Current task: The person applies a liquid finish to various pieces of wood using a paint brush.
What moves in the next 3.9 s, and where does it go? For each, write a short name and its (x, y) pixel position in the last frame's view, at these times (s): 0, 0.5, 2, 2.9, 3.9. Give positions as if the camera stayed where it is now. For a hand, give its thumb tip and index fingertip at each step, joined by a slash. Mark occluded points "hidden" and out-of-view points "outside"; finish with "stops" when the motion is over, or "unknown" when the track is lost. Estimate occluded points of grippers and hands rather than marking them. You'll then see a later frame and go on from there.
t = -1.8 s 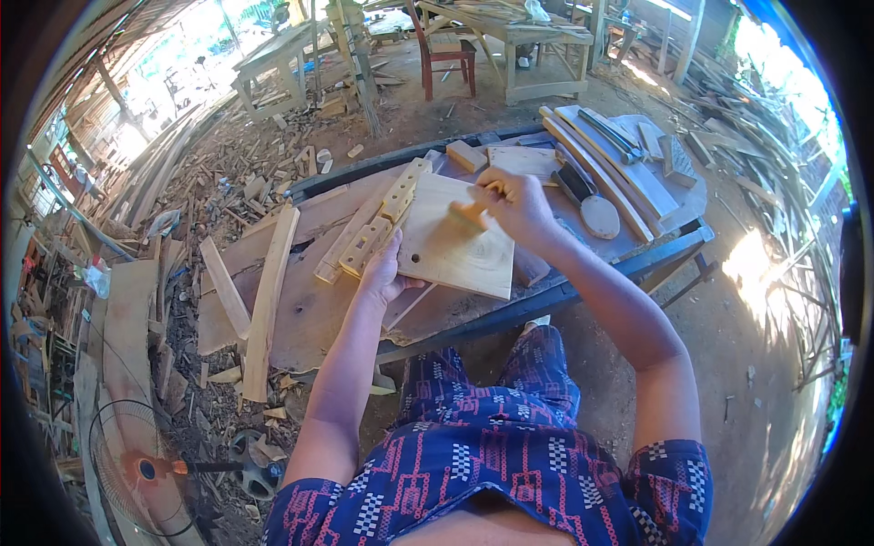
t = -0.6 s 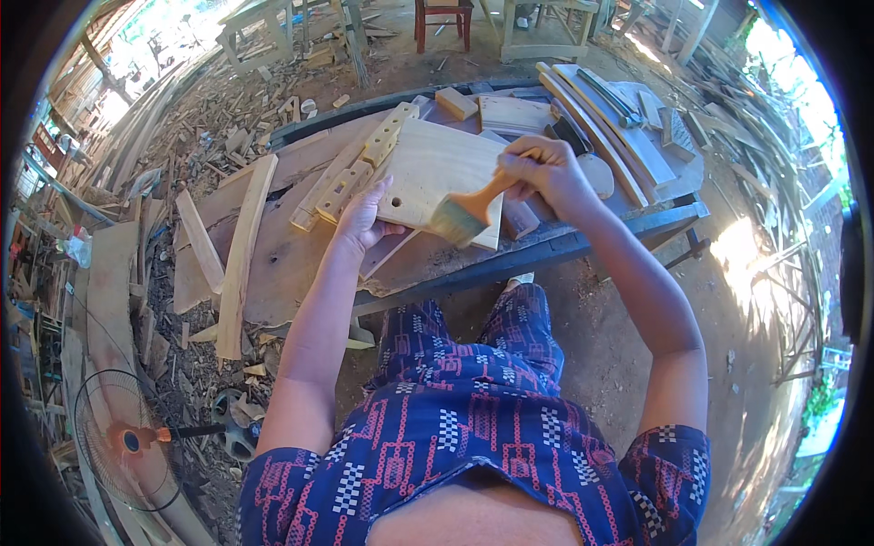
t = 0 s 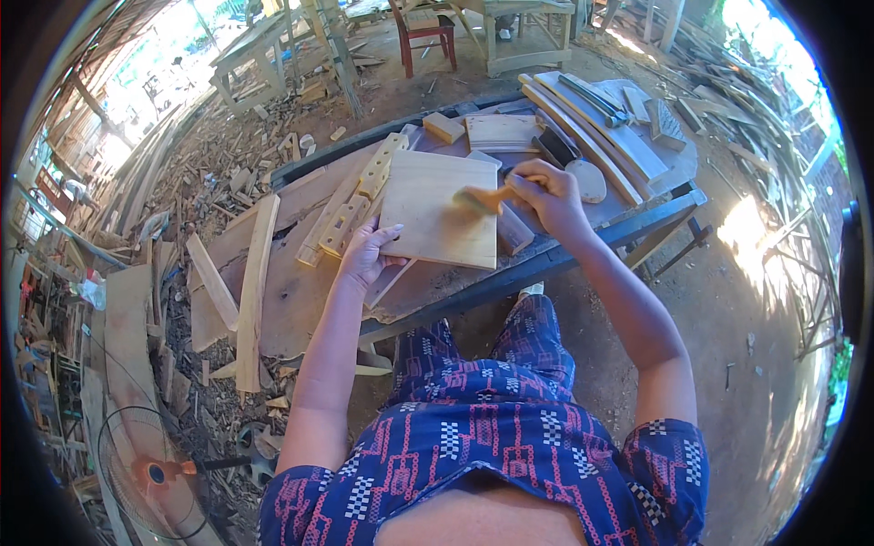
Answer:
square wooden board with a hole: (438, 209) (424, 143) (431, 228) stops
paint brush with orange handle: (485, 199) (583, 243) (524, 234) (489, 222) (501, 203)
left hand: (398, 225)/(398, 212) (376, 169)/(371, 142) (389, 277)/(360, 260) (378, 230)/(395, 231) (378, 229)/(397, 230)
right hand: (520, 175)/(517, 176) (645, 225)/(635, 230) (593, 225)/(576, 226) (550, 200)/(541, 205) (513, 165)/(517, 169)

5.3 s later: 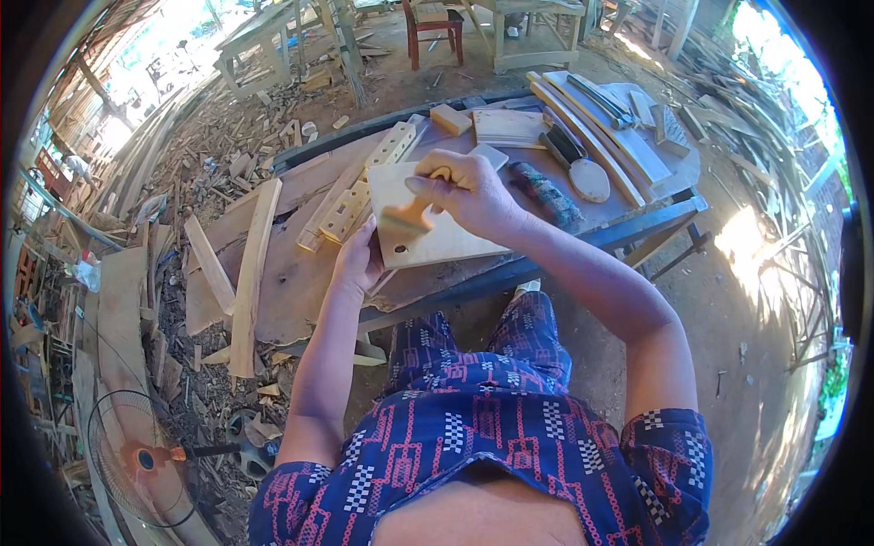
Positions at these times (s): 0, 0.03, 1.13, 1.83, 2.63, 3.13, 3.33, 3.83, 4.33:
paint brush with orange handle: (411, 214) (405, 222) (503, 212) (511, 149) (399, 200) (398, 137) (444, 143) (462, 141) (383, 162)
right hand: (422, 181)/(428, 175) (417, 183)/(422, 180) (505, 190)/(510, 187) (516, 118)/(521, 122) (406, 134)/(409, 144) (432, 92)/(433, 101) (473, 99)/(475, 107) (450, 110)/(459, 111) (405, 110)/(408, 115)

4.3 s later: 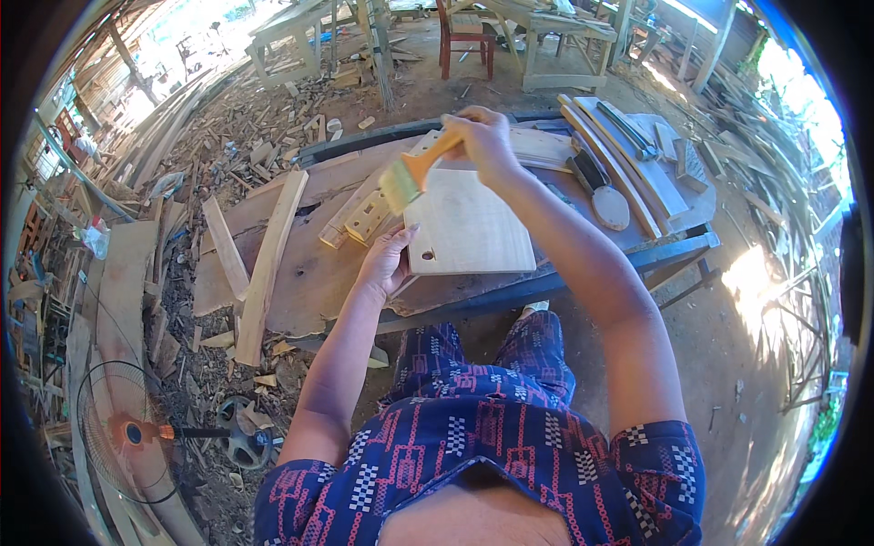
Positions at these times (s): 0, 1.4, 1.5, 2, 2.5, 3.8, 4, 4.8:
paint brush with orange handle: (417, 168) (485, 154) (483, 174) (450, 231) (520, 158) (547, 171) (508, 188) (426, 144)
right hand: (444, 119)/(445, 125) (482, 140)/(488, 139) (480, 167)/(488, 164) (483, 168)/(479, 179) (531, 140)/(535, 141) (555, 145)/(559, 150) (511, 168)/(518, 167) (448, 102)/(449, 112)

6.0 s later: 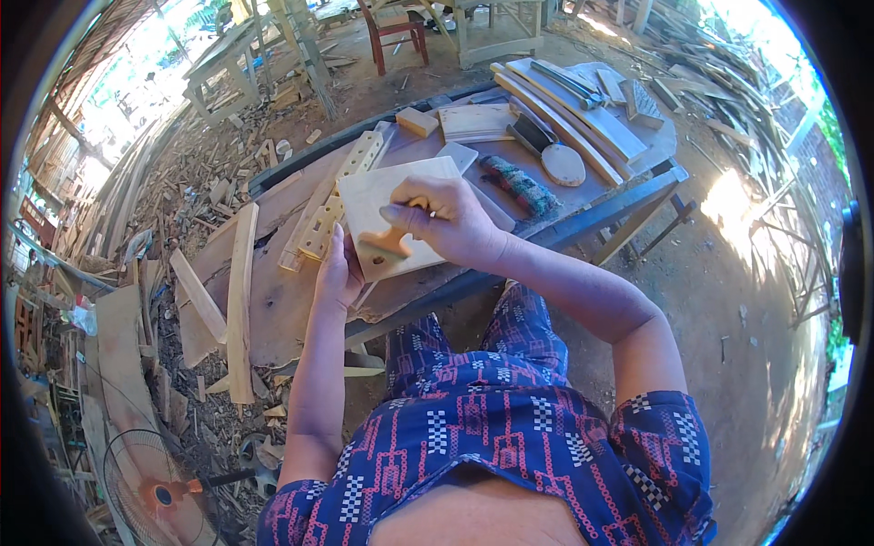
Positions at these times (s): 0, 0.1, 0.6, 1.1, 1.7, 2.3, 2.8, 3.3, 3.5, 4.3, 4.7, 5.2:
square wooden board with a hole: (403, 216) (401, 215) (411, 216) (386, 205) (282, 225) (287, 220) (294, 239) stops
paint brush with orange handle: (391, 239) (386, 247) (506, 171) (508, 179) (493, 200) (492, 204) (494, 203) (494, 203) (493, 204) (495, 203) (515, 199) (496, 201)
long, slightly curved wooden plank: (240, 302) (240, 302) (240, 302) (240, 302) (240, 302) (240, 302) (240, 302) (236, 299) (236, 302) (266, 212) (397, 225) (394, 232)
left hand: (338, 226)/(366, 222) (335, 228)/(364, 224) (371, 245)/(367, 224) (325, 233)/(319, 209) (231, 258)/(228, 240) (257, 257)/(257, 256) (280, 277)/(282, 274) (247, 345)/(218, 341) (253, 373)/(232, 372) (248, 337)/(233, 325) (351, 304)/(323, 284) (348, 306)/(313, 288)
right hand: (392, 211)/(400, 207) (402, 195)/(405, 200) (552, 141)/(548, 149) (563, 179)/(550, 180) (553, 182)/(542, 187) (547, 183)/(539, 187) (547, 183)/(539, 187) (545, 186)/(540, 188) (544, 185)/(539, 187) (549, 185)/(541, 189) (567, 180)/(552, 187) (554, 176)/(541, 186)

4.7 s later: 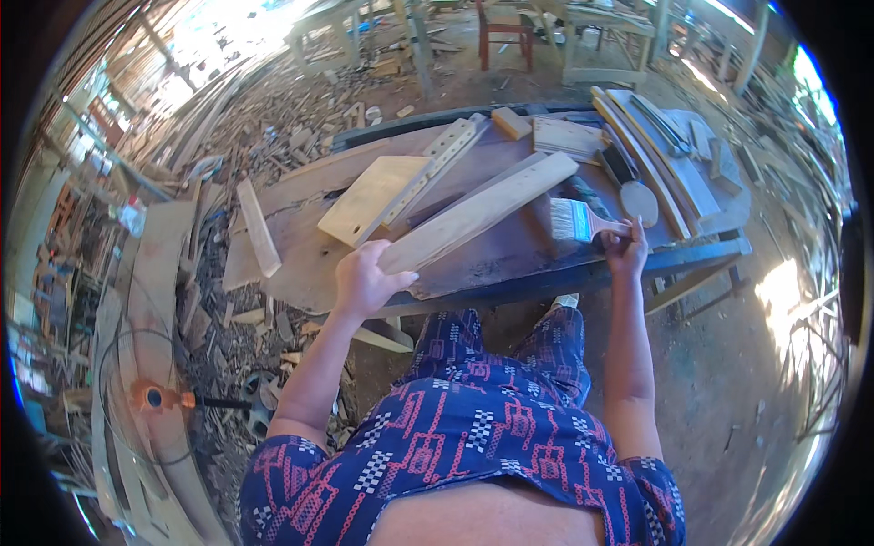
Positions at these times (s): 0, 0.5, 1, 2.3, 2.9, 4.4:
paint brush with orange handle: (587, 222) (570, 220) (576, 219) (494, 181) (558, 139) (522, 162)
left hand: (408, 274)/(387, 248) (404, 276)/(375, 250) (379, 274)/(382, 267) (394, 289)/(377, 252) (395, 291)/(377, 255) (390, 285)/(375, 249)
right hand: (640, 219)/(625, 222) (630, 211)/(615, 217) (626, 215)/(620, 219) (518, 125)/(522, 133) (551, 132)/(558, 134) (517, 154)/(522, 152)

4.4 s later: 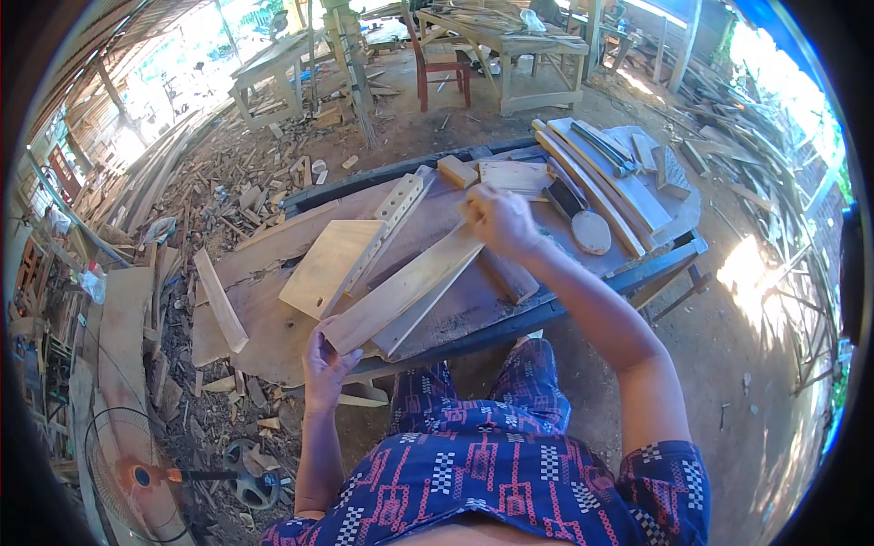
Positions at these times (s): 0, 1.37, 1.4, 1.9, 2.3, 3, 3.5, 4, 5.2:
paint brush with orange handle: (472, 216) (511, 196) (509, 197) (337, 347) (360, 311) (532, 178) (412, 261) (361, 307) (468, 350)
long, slightly curved wooden plank: (427, 269) (430, 270) (430, 270) (439, 264) (447, 256) (431, 275) (417, 283) (419, 280) (407, 251)
left hand: (359, 353)/(339, 319) (364, 356)/(341, 321) (365, 355)/(341, 320) (360, 356)/(334, 324) (365, 358)/(343, 325) (369, 363)/(342, 327) (369, 359)/(345, 325) (368, 359)/(345, 327) (325, 286)/(338, 281)
right hand: (467, 209)/(471, 206) (511, 169)/(518, 169) (506, 173)/(513, 171) (337, 345)/(343, 329) (356, 260)/(363, 265) (534, 143)/(542, 151) (399, 264)/(413, 254) (366, 236)/(369, 243) (461, 282)/(464, 292)

